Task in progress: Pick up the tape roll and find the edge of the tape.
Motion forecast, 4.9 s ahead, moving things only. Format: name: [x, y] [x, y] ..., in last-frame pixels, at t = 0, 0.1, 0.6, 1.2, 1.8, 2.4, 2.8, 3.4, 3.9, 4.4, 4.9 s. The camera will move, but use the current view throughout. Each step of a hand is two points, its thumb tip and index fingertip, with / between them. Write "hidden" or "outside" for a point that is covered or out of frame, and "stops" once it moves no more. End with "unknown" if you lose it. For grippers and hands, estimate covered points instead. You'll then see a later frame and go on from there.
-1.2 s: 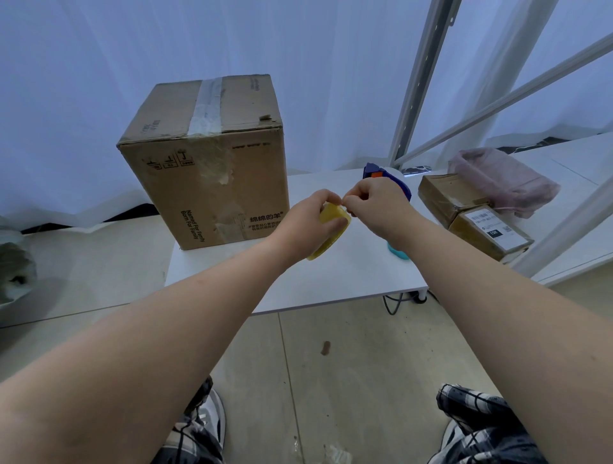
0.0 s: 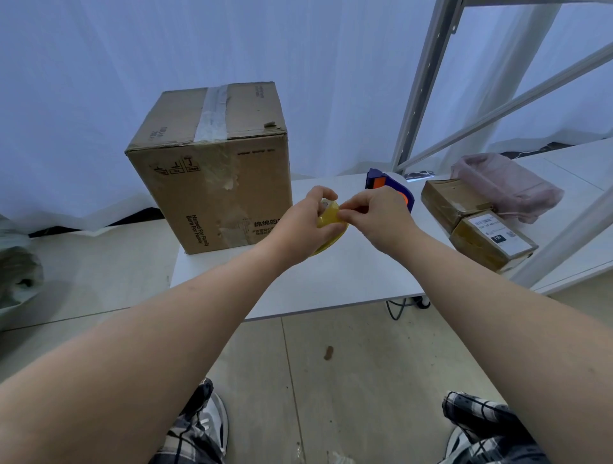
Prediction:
yellowish tape roll: [329, 225] [334, 223] [330, 220] [325, 221] [335, 224] [331, 221] [342, 224] [336, 187] [314, 194] stops
small teal box cutter: [402, 256] [402, 256] [402, 256] [402, 256] [402, 256] [402, 256] [402, 256] [402, 256] [402, 256] [405, 257] [364, 204]
left hand: [346, 220]/[336, 194] [347, 217]/[340, 189] [342, 215]/[335, 185] [335, 217]/[328, 193] [344, 215]/[339, 197] [340, 214]/[338, 196] [346, 221]/[345, 193] [332, 198]/[338, 194] [323, 202]/[321, 193] [346, 209]/[338, 198] [333, 204]/[328, 195]
right hand: [342, 207]/[338, 203] [350, 196]/[343, 195] [348, 205]/[341, 206] [345, 203]/[340, 188] [351, 208]/[345, 210] [347, 207]/[345, 206] [355, 215]/[348, 212] [389, 197]/[381, 195] [378, 193]/[370, 192] [389, 253]/[390, 237] [358, 206]/[366, 196]

